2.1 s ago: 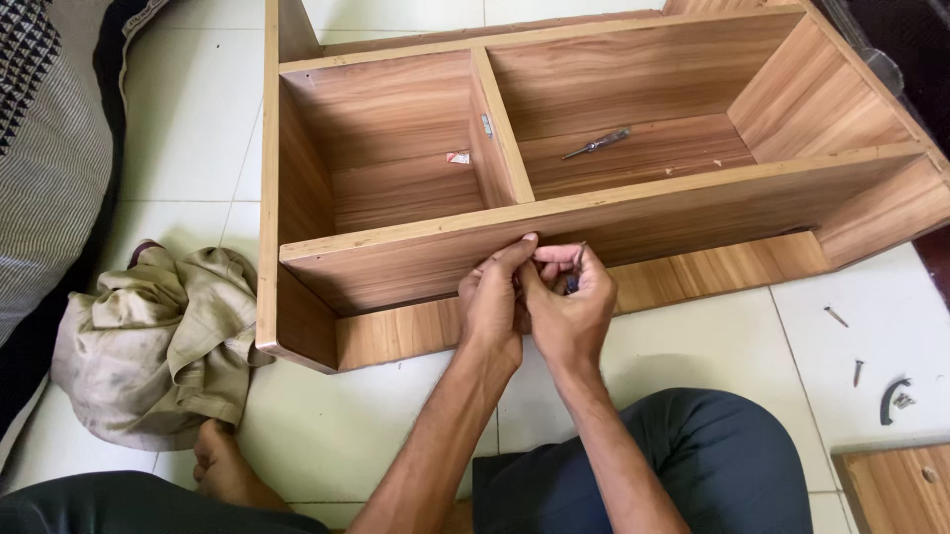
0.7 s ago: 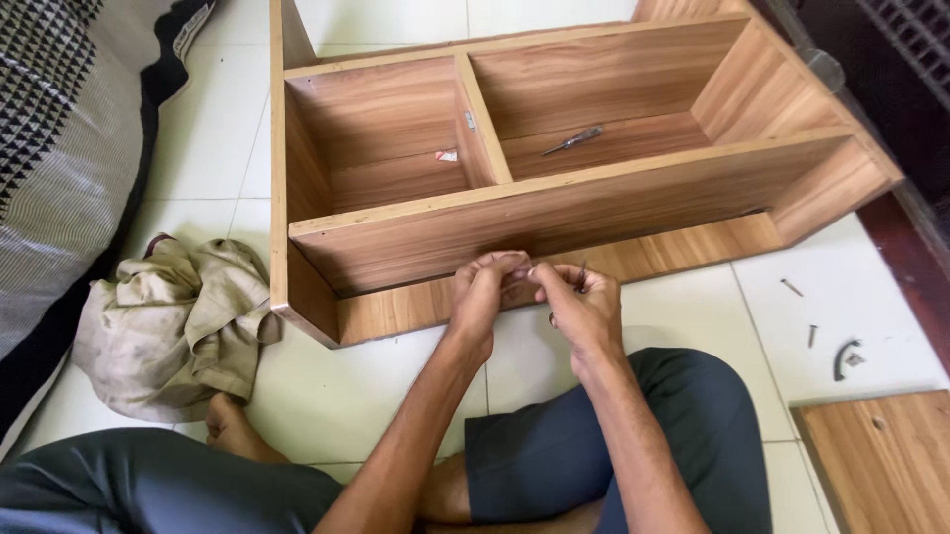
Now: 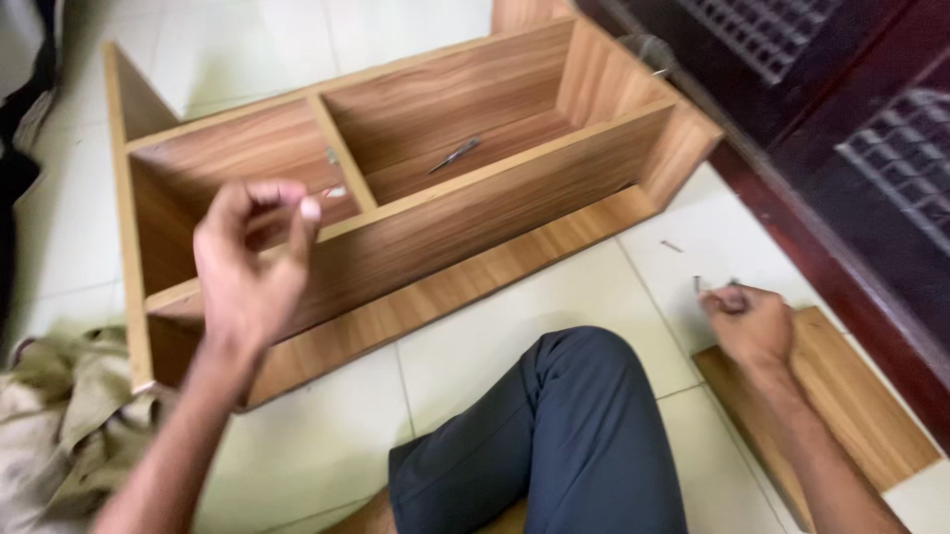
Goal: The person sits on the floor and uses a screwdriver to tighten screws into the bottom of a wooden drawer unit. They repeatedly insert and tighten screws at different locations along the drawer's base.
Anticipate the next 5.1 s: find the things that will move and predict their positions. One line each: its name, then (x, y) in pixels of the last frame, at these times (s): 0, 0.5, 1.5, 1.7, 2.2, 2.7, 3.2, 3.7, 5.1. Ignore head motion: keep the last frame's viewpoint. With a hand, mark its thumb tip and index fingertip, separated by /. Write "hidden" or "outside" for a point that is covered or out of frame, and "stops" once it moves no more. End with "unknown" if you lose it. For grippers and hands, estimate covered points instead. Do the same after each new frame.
small screwdriver with clear dark handle: (733, 303) (730, 303) (412, 308) (408, 301) (412, 307) (415, 295) (410, 310) (408, 295) (416, 307)
left hand: (315, 213)/(300, 203) (343, 276)/(288, 250) (325, 287)/(292, 256) (333, 284)/(297, 252) (339, 280)/(287, 264) (337, 285)/(287, 262) (334, 293)/(288, 266) (329, 268)/(287, 233) (405, 279)/(414, 289)
right hand: (703, 300)/(714, 303) (712, 314)/(730, 323) (401, 290)/(384, 294) (400, 294)/(385, 300) (399, 296)/(393, 302) (403, 292)/(402, 310) (392, 299)/(392, 305) (398, 288)/(403, 306) (419, 302)/(412, 330)

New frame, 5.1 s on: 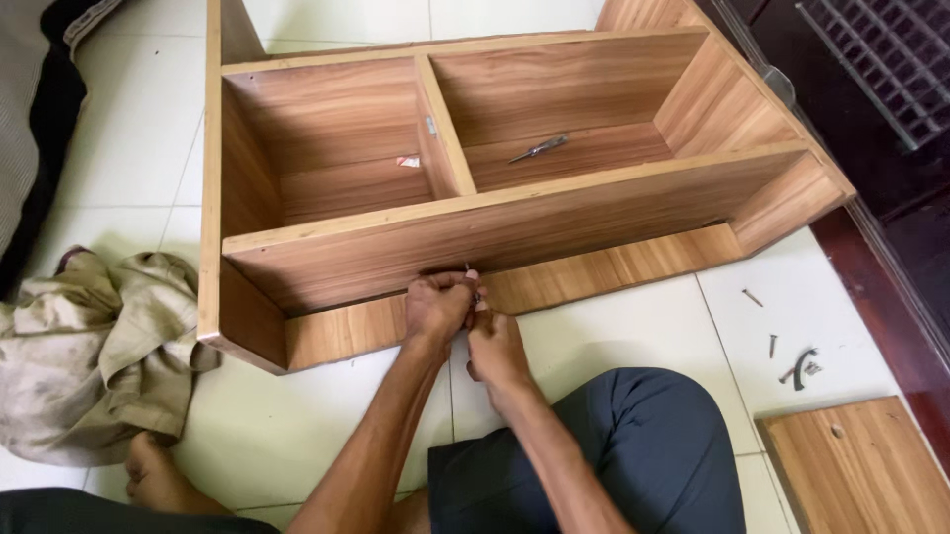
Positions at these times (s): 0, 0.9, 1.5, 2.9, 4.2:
small screwdriver with clear dark handle: (478, 303) (482, 294) (475, 291) (478, 293) (492, 328)
left hand: (474, 272)/(480, 284) (480, 271)/(481, 277) (471, 264)/(471, 267) (493, 271)/(490, 272) (382, 374)/(387, 370)
right hand: (482, 299)/(468, 326) (481, 290)/(484, 301) (481, 277)/(467, 309) (468, 311)/(477, 307) (476, 326)/(466, 337)

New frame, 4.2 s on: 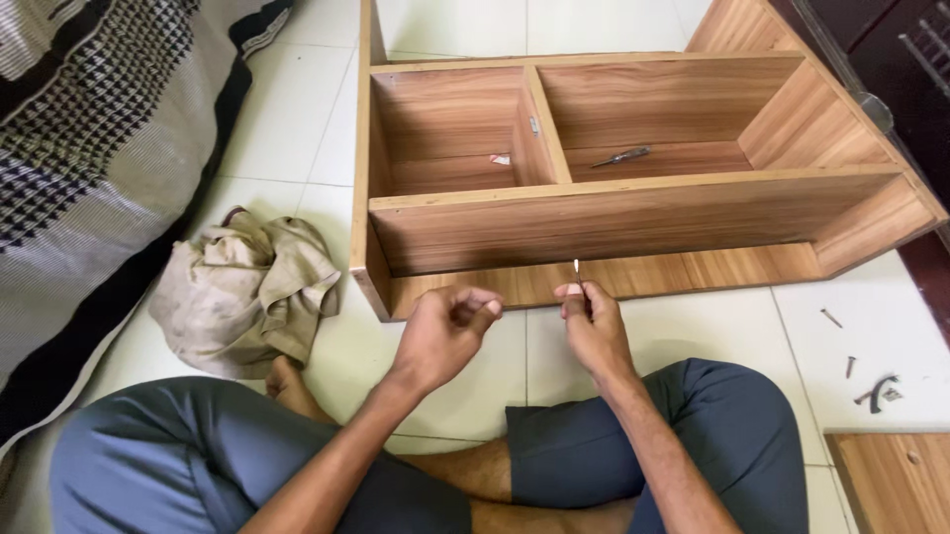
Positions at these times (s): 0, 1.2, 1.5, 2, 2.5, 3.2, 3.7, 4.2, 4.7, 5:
wooden shelf unit: (594, 166) (594, 166) (598, 156) (632, 133) (635, 122) (581, 139) (526, 116) (492, 93) (493, 68) (492, 75)
small screwdriver with clear dark handle: (582, 291) (591, 184) (584, 201) (618, 170) (633, 161) (653, 149) (662, 79) (684, 147) (712, 228) (627, 243)
left hand: (495, 308)/(495, 309) (348, 166)/(322, 141) (351, 188)/(342, 204) (494, 439)/(424, 379) (396, 302)/(357, 194) (385, 292)/(390, 203) (544, 287)/(494, 220) (615, 223)/(552, 190) (586, 208)/(568, 146) (578, 203)/(568, 158)
right hand: (568, 287)/(556, 298) (545, 170)/(570, 163) (535, 160)/(577, 181) (588, 181)/(608, 159) (671, 166)/(682, 190) (609, 149)/(622, 179) (629, 95)/(640, 119) (599, 47)/(621, 78) (720, 204)/(687, 205) (627, 230)/(612, 228)

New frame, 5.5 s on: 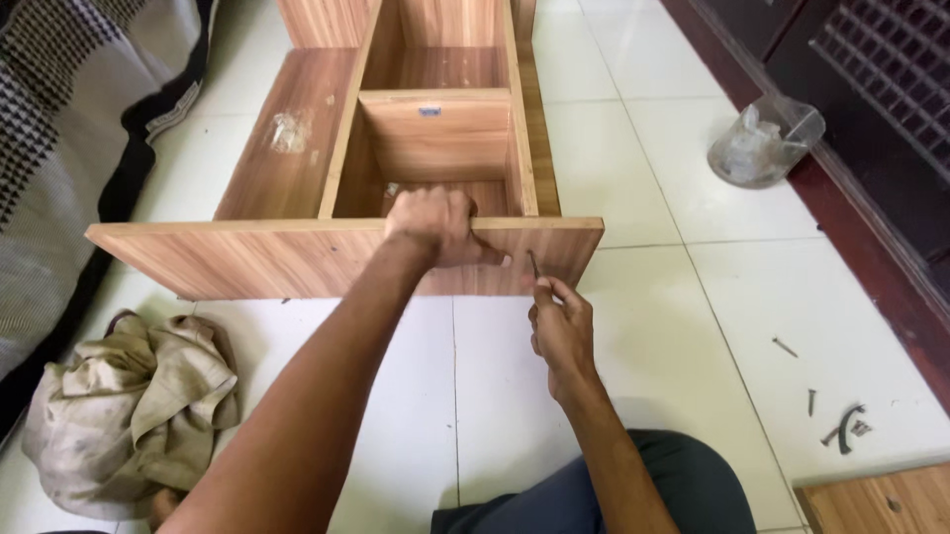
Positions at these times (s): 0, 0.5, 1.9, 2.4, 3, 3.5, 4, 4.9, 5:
small screwdriver with clear dark handle: (540, 282) (543, 287) (537, 280) (525, 277) (542, 275) (541, 319) (539, 312) (545, 315) (548, 325)
metal screw: (528, 252) (528, 252) (544, 255) (536, 249) (538, 254) (527, 260) (516, 265) stops
left hand: (509, 270)/(457, 221) (508, 272)/(458, 237) (514, 266)/(455, 239) (492, 265)/(455, 231) (499, 234)/(480, 219) (535, 281)/(537, 295) (532, 286)/(547, 299) (535, 300)/(542, 303) (545, 300)/(539, 308)
right hand: (540, 284)/(521, 290) (538, 284)/(526, 286) (540, 269)/(531, 265) (516, 278)/(527, 290) (549, 267)/(525, 289) (564, 308)/(542, 315) (543, 342)/(540, 336) (546, 343)/(535, 336) (540, 346)/(540, 330)

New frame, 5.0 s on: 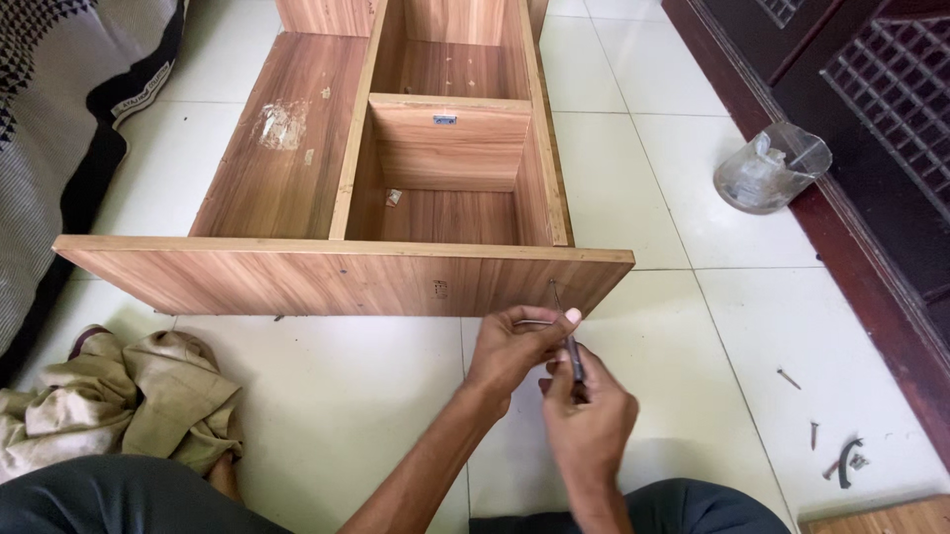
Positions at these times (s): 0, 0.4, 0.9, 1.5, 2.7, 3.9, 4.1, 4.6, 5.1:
small screwdriver with clear dark handle: (570, 341) (554, 334) (564, 327) (555, 324) (558, 330) (561, 329) (555, 327) (550, 327) (558, 322)
left hand: (572, 317)/(562, 324) (561, 320)/(551, 322) (568, 317)/(558, 322) (553, 313)/(567, 312) (566, 310)/(559, 323) (565, 307)/(555, 312) (561, 304)/(555, 312) (559, 306)/(548, 306) (556, 297)/(560, 304)
right hand: (563, 363)/(561, 345) (572, 361)/(535, 365) (569, 355)/(573, 341) (562, 343)/(539, 345) (571, 347)/(545, 349) (550, 340)/(552, 332) (562, 338)/(539, 344) (543, 340)/(545, 339) (547, 339)/(539, 337)

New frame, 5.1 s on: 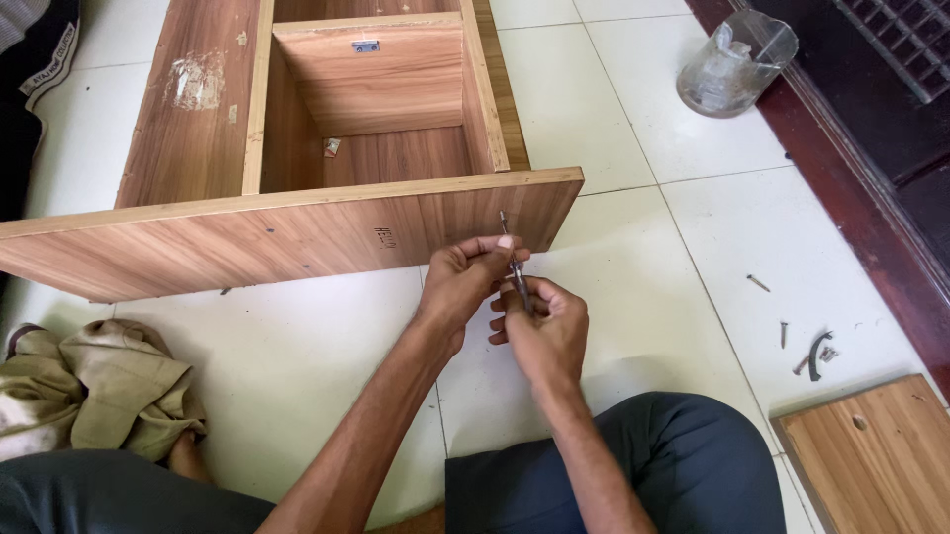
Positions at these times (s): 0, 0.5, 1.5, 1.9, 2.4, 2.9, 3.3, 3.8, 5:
small screwdriver with clear dark handle: (517, 270) (517, 275) (520, 277) (514, 279) (516, 282) (535, 291) (583, 266) (576, 276) (601, 276)
left hand: (510, 243)/(517, 251) (511, 250)/(517, 255) (521, 249)/(520, 253) (509, 249)/(522, 249) (507, 224)/(509, 233) (505, 217)/(519, 218) (505, 215)/(514, 222) (512, 221)/(520, 231) (559, 308)/(563, 302)
right hand: (506, 290)/(498, 289) (527, 281)/(503, 294) (518, 287)/(524, 296) (529, 285)/(496, 299) (502, 288)/(522, 298) (537, 308)/(542, 317) (584, 284)/(573, 286) (581, 284)/(563, 278) (565, 284)/(569, 289)

